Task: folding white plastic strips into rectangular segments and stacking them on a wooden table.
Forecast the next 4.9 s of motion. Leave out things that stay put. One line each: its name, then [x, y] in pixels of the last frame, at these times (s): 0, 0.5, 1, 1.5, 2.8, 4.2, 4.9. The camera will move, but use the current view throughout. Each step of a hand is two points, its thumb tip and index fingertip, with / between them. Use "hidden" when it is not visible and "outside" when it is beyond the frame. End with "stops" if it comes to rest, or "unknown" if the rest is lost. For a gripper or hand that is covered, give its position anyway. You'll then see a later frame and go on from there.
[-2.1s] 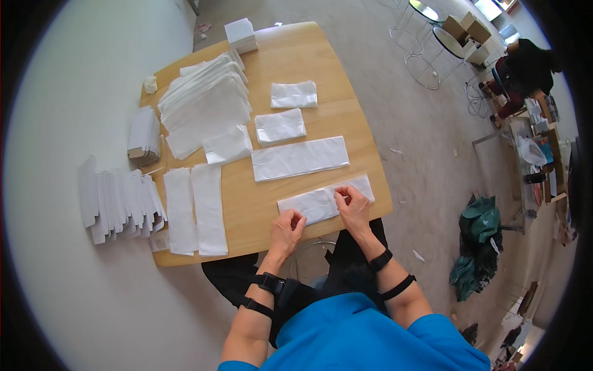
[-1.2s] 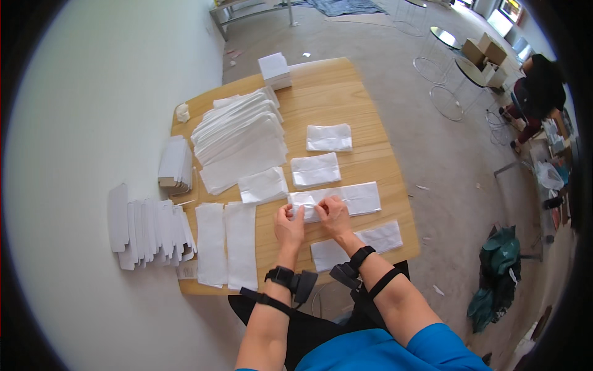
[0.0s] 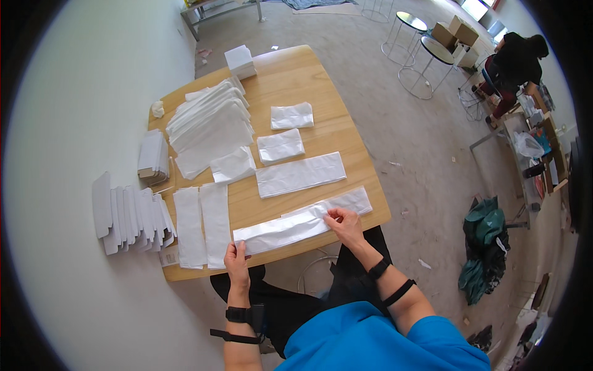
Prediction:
left hand: [242, 242]/[246, 242] [244, 239]/[247, 240] [247, 240]/[249, 244] [307, 226]/[308, 224] [319, 216]/[318, 218] [312, 214]/[312, 220] [303, 207]/[312, 217]

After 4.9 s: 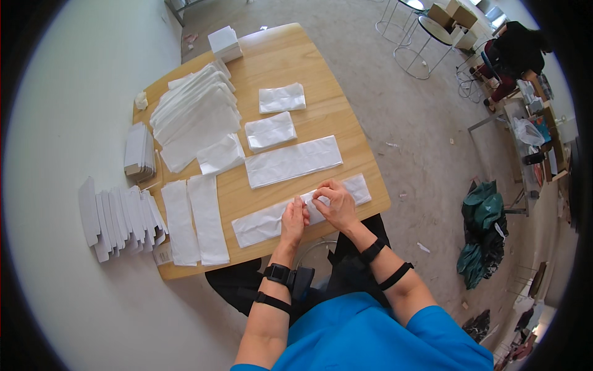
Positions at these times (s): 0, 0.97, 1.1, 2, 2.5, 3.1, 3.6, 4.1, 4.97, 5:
white plastic strip: [355, 189] [355, 189] [355, 189] [355, 189] [355, 189] [355, 189] [341, 195] stops
white plastic strip: [277, 220] [277, 219] [277, 220] [277, 220] [278, 219] [256, 225] [243, 232] stops
left hand: [297, 197]/[307, 206] [309, 200]/[310, 208] [311, 204]/[310, 209] [306, 203]/[308, 211] [307, 202]/[308, 211] [201, 242]/[206, 244] [332, 218]/[322, 190] [335, 234]/[327, 198] [334, 233]/[323, 197] [335, 233]/[322, 197]
right hand: [317, 199]/[318, 193] [314, 206]/[321, 201] [311, 208]/[320, 202] [318, 204]/[323, 197] [339, 195]/[336, 186] [321, 199]/[318, 194] [357, 190]/[369, 187] [361, 192]/[367, 190] stops

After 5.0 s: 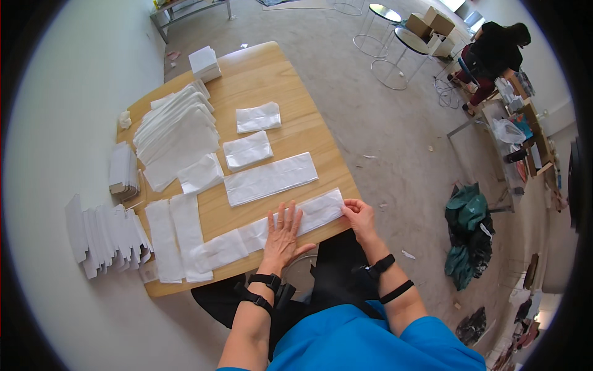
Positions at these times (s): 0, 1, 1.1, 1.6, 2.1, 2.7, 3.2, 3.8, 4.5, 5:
white plastic strip: [320, 208] [278, 226] [278, 227] [279, 227] [278, 226] [277, 227] [280, 225] [274, 230] [274, 230] hidden
white plastic strip: [246, 239] [246, 239] [246, 239] [246, 239] [246, 239] [246, 239] [246, 239] [246, 239] [248, 235] [285, 222]
left hand: [314, 246]/[300, 211] [261, 228]/[240, 223] [263, 229]/[242, 223] [262, 230]/[242, 223] [259, 229]/[242, 223] [248, 230]/[238, 225] [266, 225]/[271, 224] [257, 227]/[257, 223] [265, 247]/[263, 243] [271, 253]/[249, 228]
right hand: [341, 206]/[342, 202] [307, 213]/[311, 214] [302, 215]/[308, 215] [300, 213]/[309, 215] [300, 208]/[309, 212] [301, 211]/[309, 215] [296, 213]/[295, 218] [312, 211]/[308, 208] [270, 241]/[269, 239] [323, 201]/[320, 202]

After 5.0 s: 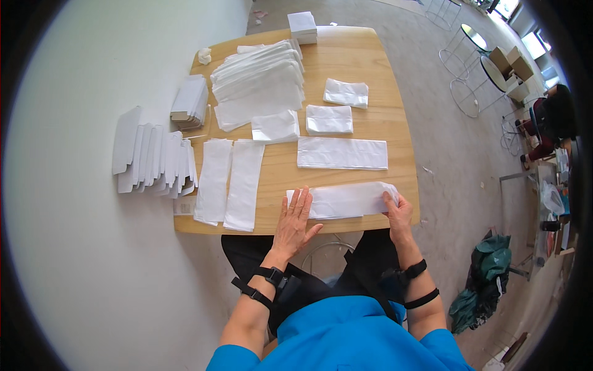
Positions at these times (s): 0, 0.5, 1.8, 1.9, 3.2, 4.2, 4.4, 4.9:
white plastic strip: [343, 199] [349, 200] [349, 200] [349, 200] [351, 199] [357, 198] stops
left hand: [319, 225]/[308, 193] [316, 226]/[315, 199] [315, 225]/[318, 203] [314, 225]/[318, 203] [309, 217]/[306, 213] [328, 216]/[327, 210] [315, 206]/[315, 198] [315, 209]/[315, 200]
right hand: [385, 193]/[381, 192] [393, 193]/[389, 194] [403, 197]/[404, 191] [394, 198]/[394, 190] [328, 202]/[331, 195] [351, 198]/[355, 208] [354, 198]/[359, 203] [353, 198]/[359, 200]

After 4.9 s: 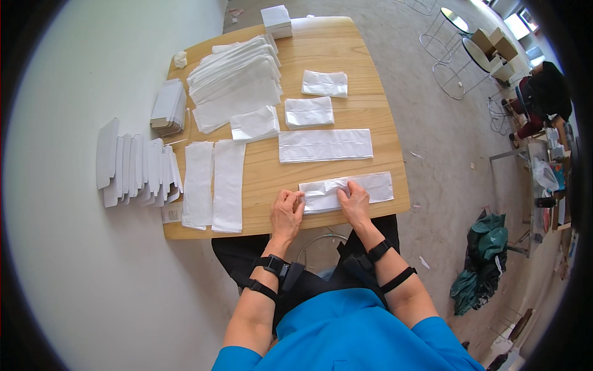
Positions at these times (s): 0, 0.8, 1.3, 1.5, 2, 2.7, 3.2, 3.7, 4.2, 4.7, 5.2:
left hand: [303, 204]/[302, 195] [302, 202]/[296, 199] [300, 204]/[297, 195] [302, 206]/[301, 191] [303, 205]/[301, 189] [301, 192]/[306, 190] [303, 192]/[307, 190] [283, 190]/[295, 193] [297, 189]/[313, 193] [299, 190]/[310, 187] [271, 158]/[275, 159]
right hand: [340, 189]/[346, 191] [357, 192]/[358, 189] [344, 190]/[343, 183] [342, 191]/[338, 183] [337, 191]/[330, 186] [370, 186]/[366, 180] [351, 180]/[347, 176] [344, 183]/[339, 178] [342, 183]/[337, 179] [323, 150]/[326, 150] [315, 147]/[318, 148]

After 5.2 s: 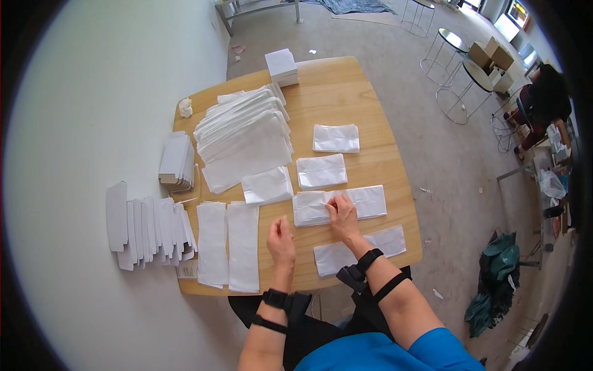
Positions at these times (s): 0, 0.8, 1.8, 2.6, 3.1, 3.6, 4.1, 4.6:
white plastic strip: [339, 203] [316, 240] [316, 256] [314, 254] stops
left hand: [285, 219]/[288, 219] [262, 254]/[266, 256] [270, 258]/[271, 261] [333, 261]/[331, 257] [343, 248]/[346, 250] [350, 250]/[349, 251] [345, 248]/[345, 252] [342, 246]/[342, 251]
right hand: [328, 205]/[332, 205] [366, 228]/[358, 224] [361, 251]/[366, 251] [360, 251]/[365, 253] [352, 255]/[360, 249] [352, 252]/[356, 252] [353, 251]/[354, 253] [357, 248]/[363, 247]

